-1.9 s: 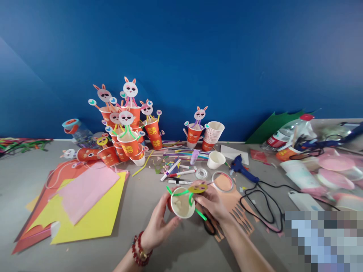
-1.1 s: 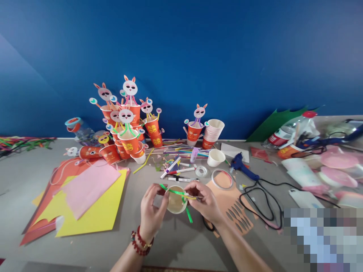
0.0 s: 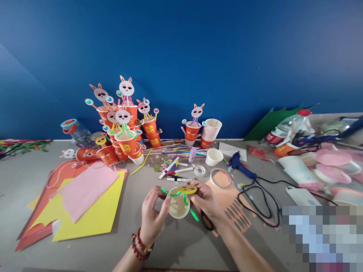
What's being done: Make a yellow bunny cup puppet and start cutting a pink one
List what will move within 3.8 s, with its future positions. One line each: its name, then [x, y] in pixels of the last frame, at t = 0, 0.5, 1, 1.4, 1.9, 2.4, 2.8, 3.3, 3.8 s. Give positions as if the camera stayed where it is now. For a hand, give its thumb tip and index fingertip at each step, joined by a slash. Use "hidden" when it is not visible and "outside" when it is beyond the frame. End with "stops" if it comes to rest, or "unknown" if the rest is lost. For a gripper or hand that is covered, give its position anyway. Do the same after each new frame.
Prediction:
yellow bunny cup puppet: [179, 203] [177, 201] [178, 204] [180, 205] [181, 206] [182, 206] [183, 207] [183, 206] [170, 197]
left hand: [168, 196]/[167, 202] [179, 212]/[168, 190] [179, 216]/[169, 193] [182, 219]/[171, 194] [184, 219]/[172, 194] [185, 219]/[174, 194] [187, 221]/[176, 196] [186, 219]/[175, 195] [168, 200]/[162, 187]

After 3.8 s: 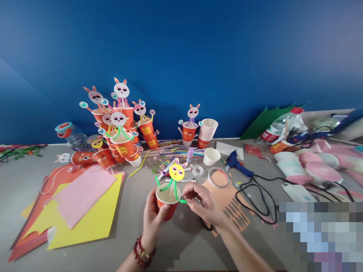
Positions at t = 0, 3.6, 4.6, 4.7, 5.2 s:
left hand: [166, 202]/[160, 189] [166, 205]/[153, 190] [167, 211]/[153, 193] stops
right hand: [187, 200]/[184, 199] [204, 222]/[202, 216] [186, 198]/[189, 210] stops

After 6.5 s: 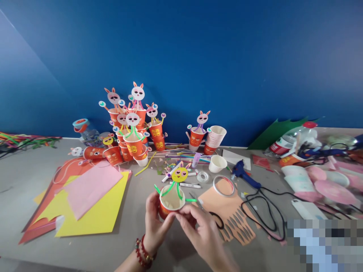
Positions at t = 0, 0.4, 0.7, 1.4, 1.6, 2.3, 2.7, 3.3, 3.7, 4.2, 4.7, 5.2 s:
yellow bunny cup puppet: [172, 201] [160, 196] [142, 193] [140, 193] [140, 193] [137, 193] stops
black-handled scissors: [214, 218] [214, 218] [214, 218] [214, 218] [214, 218] [209, 217] [208, 215] [223, 213] stops
left hand: [172, 211]/[158, 193] [159, 197]/[149, 184] [146, 193]/[138, 180] [141, 189]/[134, 179] [140, 189]/[133, 178] [164, 213]/[165, 222] [174, 218]/[173, 226] [177, 221]/[182, 224] [177, 222]/[183, 224] [167, 220]/[174, 204] [178, 237]/[189, 220] [181, 241]/[187, 231]
right hand: [179, 215]/[180, 222] [218, 210]/[227, 226] [223, 217]/[221, 218] [215, 214]/[215, 223] [213, 215]/[215, 224] [209, 215]/[206, 209] [205, 214]/[203, 209] [220, 209]/[221, 214] [214, 208]/[212, 211] [205, 213]/[200, 206] [197, 212]/[192, 200] [207, 216]/[199, 205]

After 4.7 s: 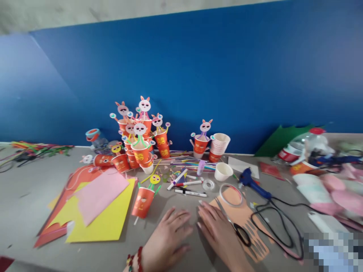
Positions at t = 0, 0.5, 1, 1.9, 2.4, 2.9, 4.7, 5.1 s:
pink paper sheet: [101, 193] [101, 193] [101, 193] [101, 193] [102, 189] [102, 189] [204, 231] [209, 242]
left hand: [183, 247]/[194, 229] [186, 252]/[192, 241] [196, 252]/[200, 229] [173, 215]/[180, 207] [108, 203]/[105, 195] [104, 206]/[108, 194] [199, 255]/[212, 247] [181, 228]/[182, 207]
right hand: [202, 222]/[196, 209] [213, 225]/[204, 214] [212, 223]/[206, 217] [207, 228]/[202, 220] [208, 226]/[204, 219] [209, 225]/[204, 219] [228, 236]/[223, 218] [230, 233]/[225, 224]

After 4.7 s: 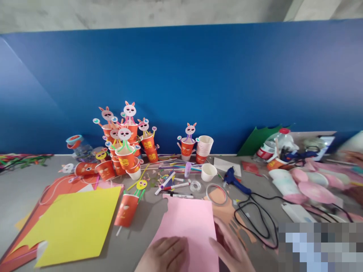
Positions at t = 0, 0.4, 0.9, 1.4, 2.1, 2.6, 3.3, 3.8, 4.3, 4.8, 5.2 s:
black-handled scissors: [235, 233] [235, 233] [215, 229] [217, 227] [223, 227] [226, 230] stops
pink paper sheet: [187, 233] [193, 245] [180, 213] [181, 240] [191, 243] [185, 233] [184, 228] stops
small clear tape roll: [196, 186] [196, 186] [196, 186] [196, 186] [196, 186] [196, 186] [189, 196] [148, 237] [151, 237] stops
left hand: [184, 259]/[197, 249] [167, 233]/[168, 211] [153, 210]/[152, 209] [154, 235]/[156, 229] [162, 237]/[170, 233] [157, 225]/[163, 220] [145, 242]/[148, 226] [149, 247]/[146, 221] stops
right hand: [213, 236]/[209, 219] [215, 233]/[211, 225] [224, 228]/[219, 225] [222, 231]/[216, 223] [231, 229]/[223, 224] [216, 207]/[209, 203] [193, 204]/[191, 202] [157, 244]/[152, 240] [160, 246]/[154, 223] [158, 245]/[152, 223] [157, 244]/[152, 223]

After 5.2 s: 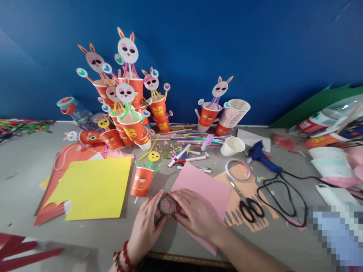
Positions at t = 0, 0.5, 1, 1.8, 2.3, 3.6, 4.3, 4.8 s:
black-capped white marker: [197, 169] [197, 169] [197, 169] [197, 169] [197, 169] [193, 168] [199, 190] [195, 210]
left hand: [165, 213]/[162, 192] [165, 213]/[162, 192] [165, 213]/[161, 191] [164, 213]/[161, 192] [164, 213]/[162, 191] [168, 213]/[169, 199] [168, 215]/[167, 196] [173, 210]/[176, 197]
right hand: [174, 214]/[168, 196] [175, 214]/[168, 195] [174, 214]/[168, 196] [174, 212]/[167, 198] [174, 214]/[167, 197] [202, 168]/[201, 170] [211, 189]/[206, 189] [207, 207]/[201, 206]

